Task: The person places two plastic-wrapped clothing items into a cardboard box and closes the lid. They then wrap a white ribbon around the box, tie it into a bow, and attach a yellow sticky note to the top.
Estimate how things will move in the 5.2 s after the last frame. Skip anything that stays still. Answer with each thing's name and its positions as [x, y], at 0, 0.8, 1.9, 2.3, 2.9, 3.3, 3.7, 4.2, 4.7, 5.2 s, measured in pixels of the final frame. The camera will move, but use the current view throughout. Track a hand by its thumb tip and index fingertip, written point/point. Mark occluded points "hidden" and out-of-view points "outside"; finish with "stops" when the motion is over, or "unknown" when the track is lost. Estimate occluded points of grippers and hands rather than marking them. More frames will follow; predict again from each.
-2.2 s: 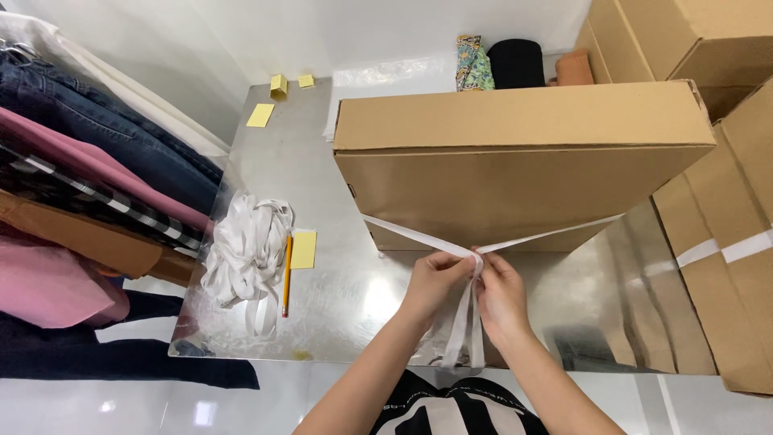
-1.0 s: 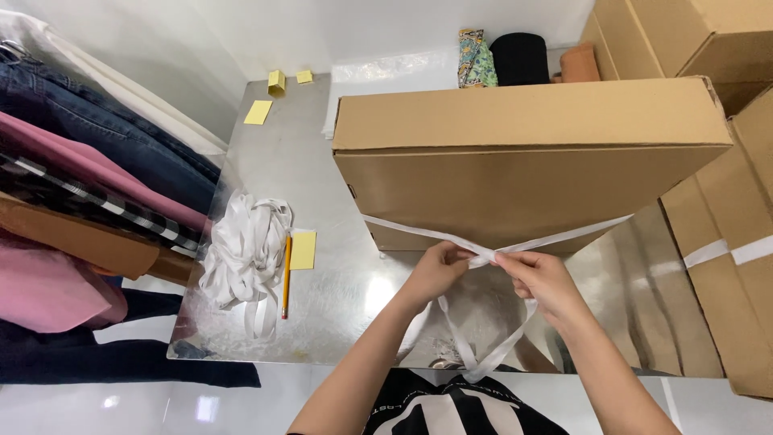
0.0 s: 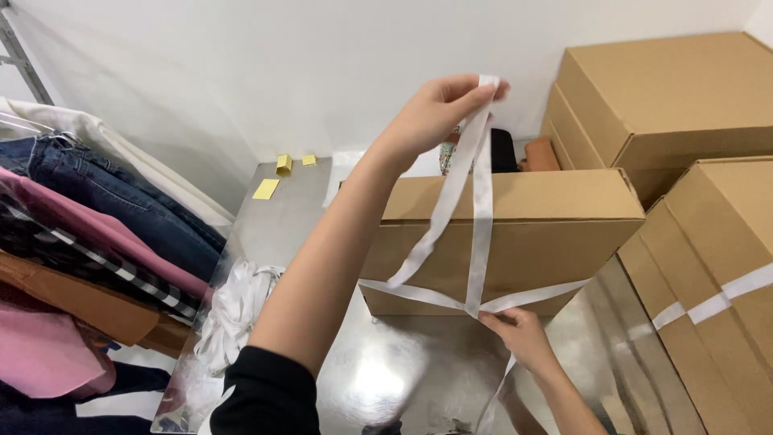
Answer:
cardboard box: [483, 242] [483, 242] [483, 242] [483, 242] [488, 236] [487, 239] [488, 244] [486, 241] [491, 237] [479, 220]
white ribbon: [473, 304] [468, 306] [481, 291] [467, 278] [472, 278] [470, 280] [467, 284] [467, 283] [475, 282] [458, 273]
left hand: [490, 84]/[511, 91] [469, 282]/[435, 289] [476, 195]/[467, 195] [468, 195]/[459, 196] [469, 193]/[479, 177] [466, 187]/[476, 174] [465, 188]/[481, 178] [497, 250]/[480, 179] [492, 232]/[482, 165] [459, 214]/[460, 146]
right hand: [480, 314]/[478, 316] [478, 309]/[481, 319] [480, 321]/[472, 319] [466, 297]/[458, 302] [466, 298]/[457, 305] [465, 297]/[456, 303] [463, 301]/[455, 306] [458, 303]/[452, 305] [454, 327]/[445, 329] [467, 323]/[459, 331]

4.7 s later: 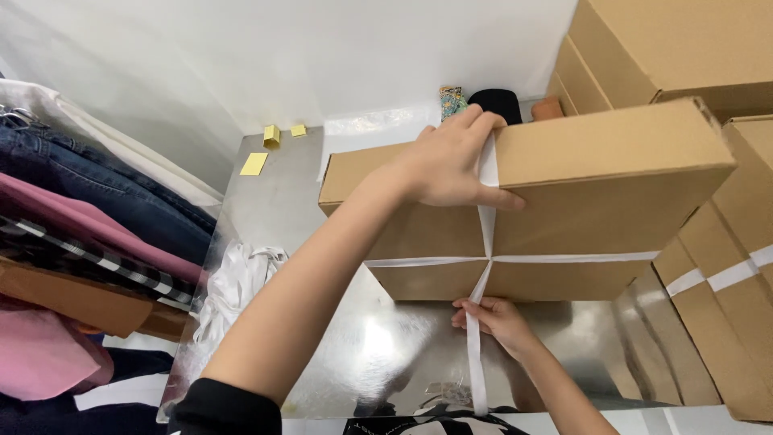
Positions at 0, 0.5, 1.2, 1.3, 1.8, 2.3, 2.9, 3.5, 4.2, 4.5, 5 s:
cardboard box: [513, 211] [507, 196] [470, 317] [454, 323] [473, 292] [504, 261] [496, 256] stops
white ribbon: [490, 259] [474, 251] [497, 243] [486, 244] [463, 250] [498, 245] [496, 246] [497, 251] [486, 249] [491, 250] [493, 250]
left hand: [519, 208]/[504, 130] [492, 192]/[487, 110] [379, 356]/[443, 248] [369, 362]/[439, 270] [437, 348]/[473, 320] [501, 331]/[520, 320] [491, 306]/[493, 288] [496, 290]/[479, 274] [492, 268]/[486, 260] [490, 274]/[484, 271] [491, 272]/[482, 272]
right hand: [464, 303]/[454, 305] [479, 299]/[469, 306] [512, 228]/[502, 218] [514, 207]/[506, 196] [519, 128]/[501, 123] [538, 194]/[519, 189] [519, 354]/[522, 359] [516, 414]/[502, 410] [502, 231]/[492, 224] [503, 161]/[490, 163] [510, 167]/[493, 152]

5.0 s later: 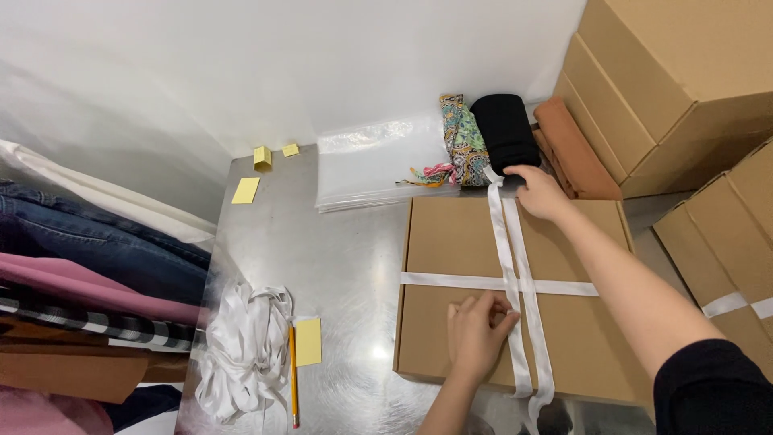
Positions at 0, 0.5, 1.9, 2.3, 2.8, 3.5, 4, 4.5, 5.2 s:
left hand: [517, 314]/[507, 315] [517, 307]/[506, 309] [520, 313]/[507, 309] [506, 314]/[499, 309] [510, 316]/[500, 312] [506, 312]/[510, 290] [500, 313]/[525, 282] [501, 314]/[526, 280] [503, 314]/[520, 278]
right hand: [525, 187]/[505, 170] [510, 199]/[503, 195] [521, 210]/[513, 202] [519, 298]/[511, 296] [516, 390]/[512, 372] [549, 217]/[553, 214] [526, 206]/[531, 209] [514, 215]/[518, 217] [502, 251]/[503, 238]

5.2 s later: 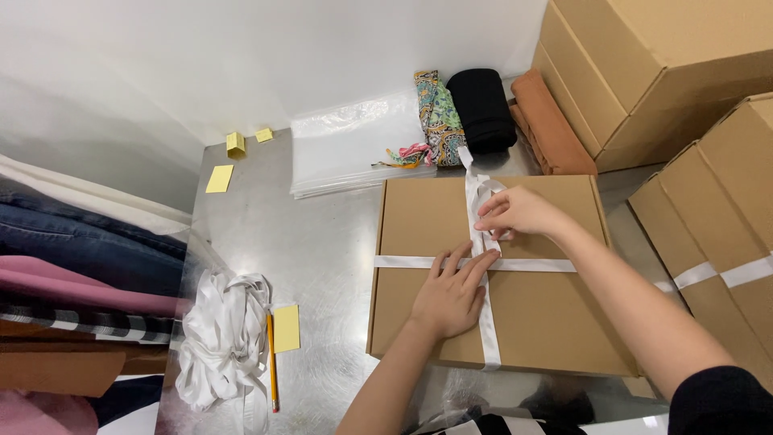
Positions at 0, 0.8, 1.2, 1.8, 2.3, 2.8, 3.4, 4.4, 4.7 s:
left hand: [478, 291]/[494, 254] [479, 290]/[495, 255] [479, 291]/[495, 256] [479, 293]/[493, 253] [480, 293]/[488, 249] [476, 291]/[488, 250] [475, 290]/[482, 256] [476, 291]/[478, 281] [478, 291]/[487, 282]
right hand: [479, 229]/[481, 216] [479, 227]/[493, 211] [485, 227]/[497, 221] [495, 231]/[491, 225] [498, 232]/[494, 228] [498, 239]/[498, 234] [499, 240]/[496, 236] [497, 238]/[497, 235] [502, 232]/[501, 227]

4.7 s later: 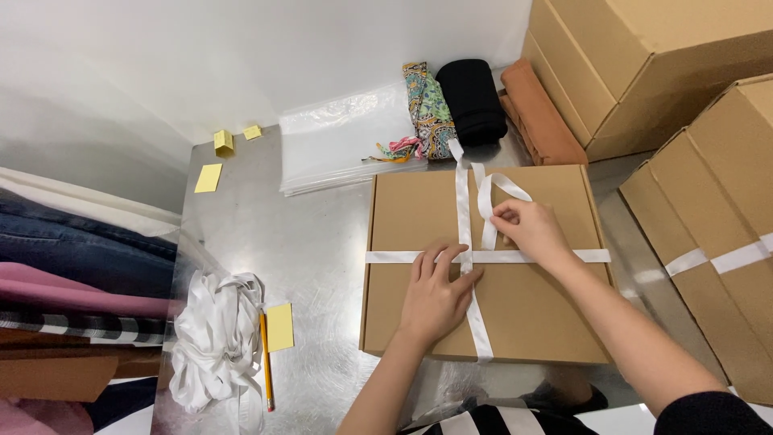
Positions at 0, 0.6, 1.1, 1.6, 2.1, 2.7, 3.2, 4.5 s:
white ribbon: [473, 256] [471, 255] [474, 252] [475, 253] [484, 259] [480, 262] [475, 256] [488, 267]
left hand: [469, 284]/[478, 275] [466, 282]/[475, 265] [467, 282]/[474, 262] [466, 280]/[474, 264] [469, 285]/[466, 256] [465, 286]/[444, 273] [467, 281]/[457, 279] [441, 295]/[443, 291]
right hand: [493, 223]/[492, 219] [486, 215]/[488, 210] [482, 244]/[481, 239] [502, 278]/[492, 263] [498, 286]/[498, 283] [504, 376]/[497, 378] [522, 354]/[514, 345] [482, 334]/[463, 323]

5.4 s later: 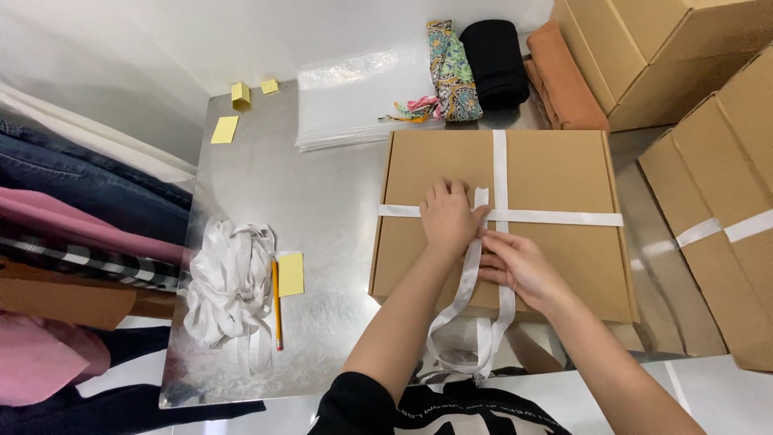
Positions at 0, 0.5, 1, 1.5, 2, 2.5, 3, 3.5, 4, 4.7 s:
left hand: [485, 210]/[464, 193] [499, 169]/[482, 172] [498, 167]/[492, 163] [500, 175]/[477, 173] [501, 255]/[486, 247] [514, 254]/[504, 254] [517, 230]/[511, 240] [520, 232]/[508, 244] [511, 242]/[515, 253] [491, 245]/[490, 253]
right hand: [482, 238]/[475, 231] [495, 216]/[503, 190] [501, 118]/[504, 107] [490, 172]/[489, 167] [489, 172]/[492, 168] [489, 172]/[492, 168] [491, 166]/[494, 168] [492, 166]/[495, 167] [489, 163]/[494, 168] [544, 165]/[546, 174]

